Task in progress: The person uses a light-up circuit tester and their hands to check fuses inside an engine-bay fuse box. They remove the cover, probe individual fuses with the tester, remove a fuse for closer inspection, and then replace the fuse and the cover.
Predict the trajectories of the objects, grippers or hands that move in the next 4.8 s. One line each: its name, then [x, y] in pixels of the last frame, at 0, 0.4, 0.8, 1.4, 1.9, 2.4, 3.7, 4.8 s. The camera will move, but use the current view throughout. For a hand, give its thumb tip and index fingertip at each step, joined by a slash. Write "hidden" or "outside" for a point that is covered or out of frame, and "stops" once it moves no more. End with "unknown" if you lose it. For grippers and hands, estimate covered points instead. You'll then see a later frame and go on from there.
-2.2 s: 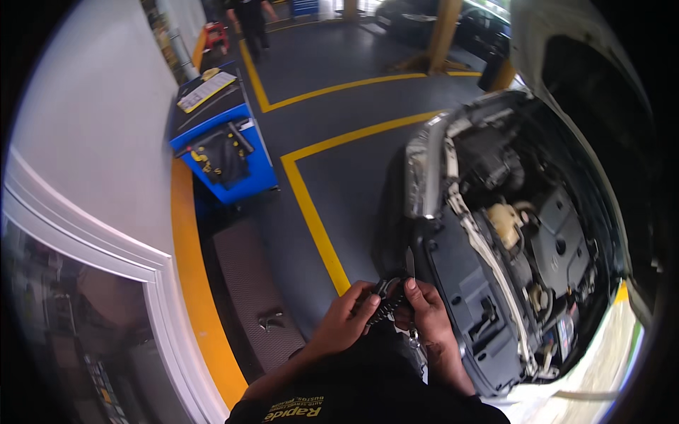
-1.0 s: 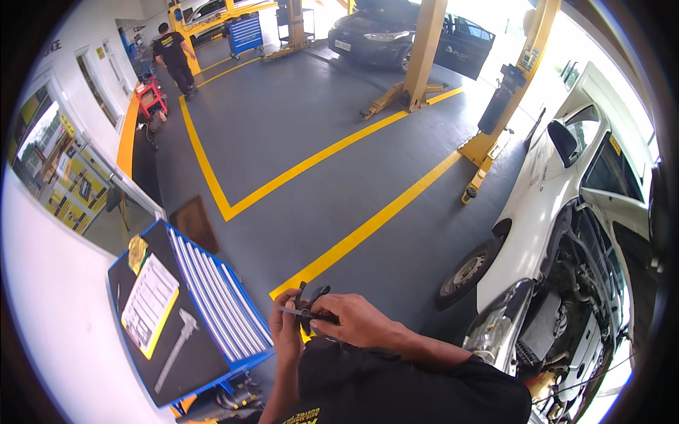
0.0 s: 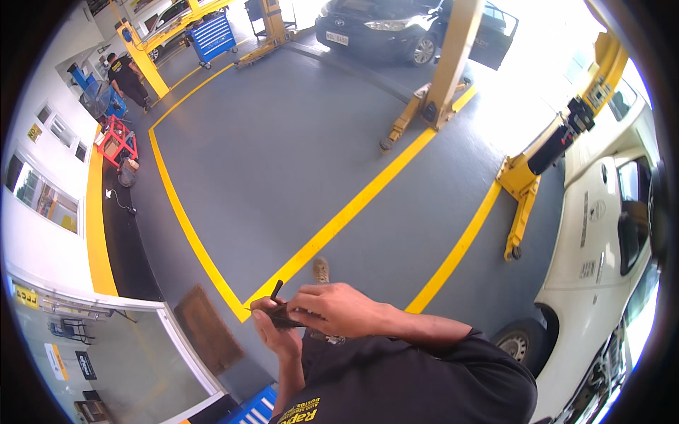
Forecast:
light-up circuit tester with coiled cord: [280, 314] [273, 145] [312, 66] [308, 21] [332, 0] outside outside [367, 8]
left hand: [252, 312]/[269, 303] [264, 133]/[277, 145] [309, 60]/[317, 67] [300, 23]/[308, 27] [328, 1]/[333, 4] outside outside [363, 9]/[366, 11]
right hand: [300, 318]/[297, 304] [284, 141]/[281, 123] [319, 68]/[320, 58] [351, 17]/[355, 13] [394, 9]/[399, 8] [394, 1]/outside [407, 13]/[410, 14] [368, 9]/[366, 6]

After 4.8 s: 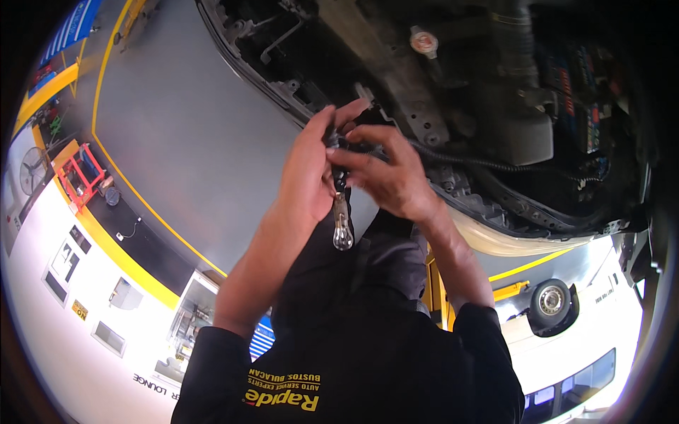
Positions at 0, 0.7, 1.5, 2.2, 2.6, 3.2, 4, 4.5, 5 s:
light-up circuit tester with coiled cord: [339, 180] [426, 77] [382, 81] [384, 72] [385, 71] [407, 71] [390, 78] [367, 87] [611, 119]
left hand: [329, 110]/[363, 108] [356, 86]/[352, 90] [344, 87]/[332, 89] [345, 90]/[341, 96] [348, 88]/[339, 95] [346, 87]/[336, 87] [339, 83]/[329, 87] [330, 74]/[331, 72] [311, 87]/[307, 85]
right hand: [350, 182]/[337, 160] [386, 62]/[397, 57] [344, 73]/[354, 71] [342, 71]/[352, 72] [343, 70]/[353, 70] [365, 59]/[372, 64] [346, 67]/[357, 69] [338, 80]/[349, 72] [631, 107]/[625, 106]

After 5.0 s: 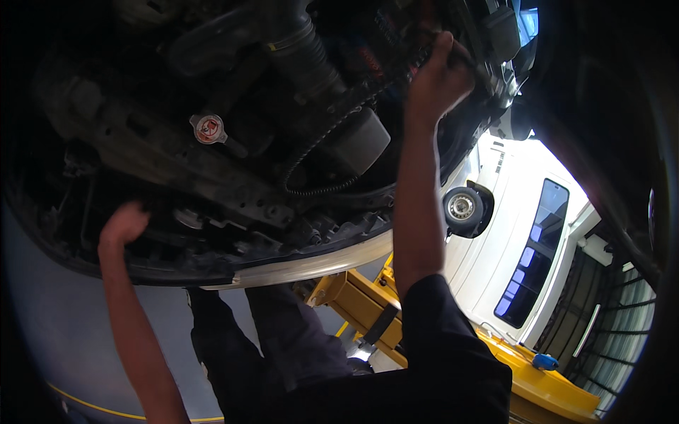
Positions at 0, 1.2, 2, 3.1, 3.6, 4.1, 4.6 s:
light-up circuit tester with coiled cord: [426, 58] [207, 196] [196, 195] [189, 196] [192, 174] [204, 164] [196, 159]
left hand: [145, 213]/[141, 211] [167, 215]/[162, 210] [168, 217]/[163, 221] [176, 210]/[176, 222] [176, 213]/[175, 230] [171, 214]/[165, 216] [174, 211]/[167, 209]
right hand: [444, 35]/[436, 37] [167, 208]/[174, 198] [162, 211]/[170, 200] [156, 205]/[168, 201] [154, 196]/[165, 195] [154, 197]/[175, 192] [157, 186]/[172, 187]

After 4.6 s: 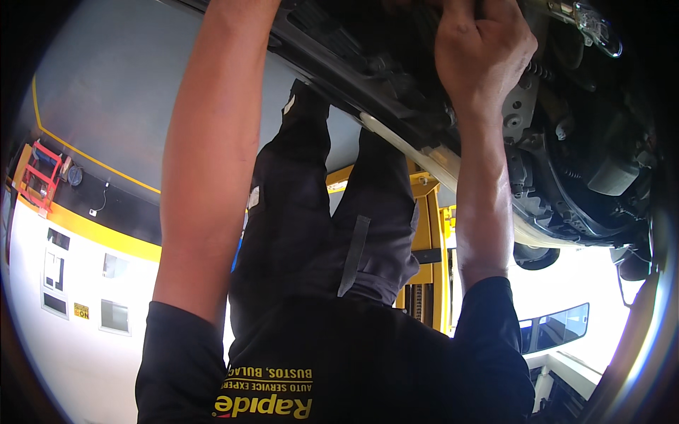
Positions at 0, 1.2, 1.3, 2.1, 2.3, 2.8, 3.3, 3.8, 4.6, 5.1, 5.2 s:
light-up circuit tester with coiled cord: [550, 6] [543, 23] [542, 23] [522, 13] [526, 5] outside outside outside hidden outside outside
left hand: [405, 3]/outside outside outside outside outside outside outside outside outside outside outside

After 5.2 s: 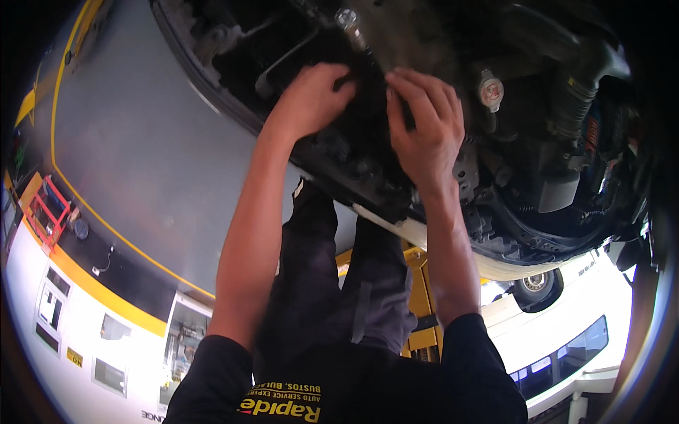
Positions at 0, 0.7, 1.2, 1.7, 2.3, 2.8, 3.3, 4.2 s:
black plastic fuse box cover: hidden hidden hidden hidden [537, 193] [494, 227] [494, 241] [494, 242]
left hand: [357, 92]/[343, 73] [363, 151]/[365, 141] [368, 145]/[360, 145] [359, 148]/[351, 152] [378, 154]/[365, 167] [378, 148]/[366, 163] [392, 161]/[378, 177] [389, 173]/[390, 172]
right hand: [391, 97]/[389, 83] [587, 238]/[594, 241] unknown

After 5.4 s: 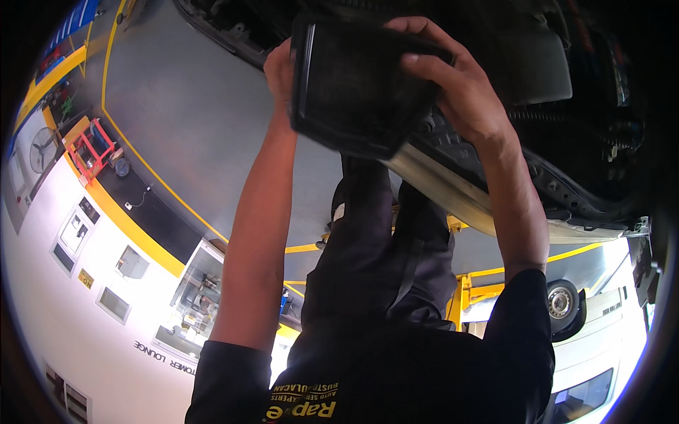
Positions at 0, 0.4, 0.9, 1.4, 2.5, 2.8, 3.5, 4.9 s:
black plastic fuse box cover: [363, 87] [370, 101] [368, 104] [368, 105] [368, 108] [367, 108] [368, 111] outside
left hand: [303, 42]/[317, 46] [308, 40]/[315, 42] [313, 37]/[313, 49] [311, 36]/[312, 49] [312, 37]/[312, 54] [312, 37]/[312, 55] [312, 36]/[307, 56] [314, 43]/[308, 49]
right hand: [409, 54]/[389, 31] [429, 39]/[390, 35] [438, 28]/[385, 34] [445, 26]/[385, 34] [451, 22]/[380, 37] [451, 24]/[381, 39] [453, 25]/[386, 50] [472, 39]/outside

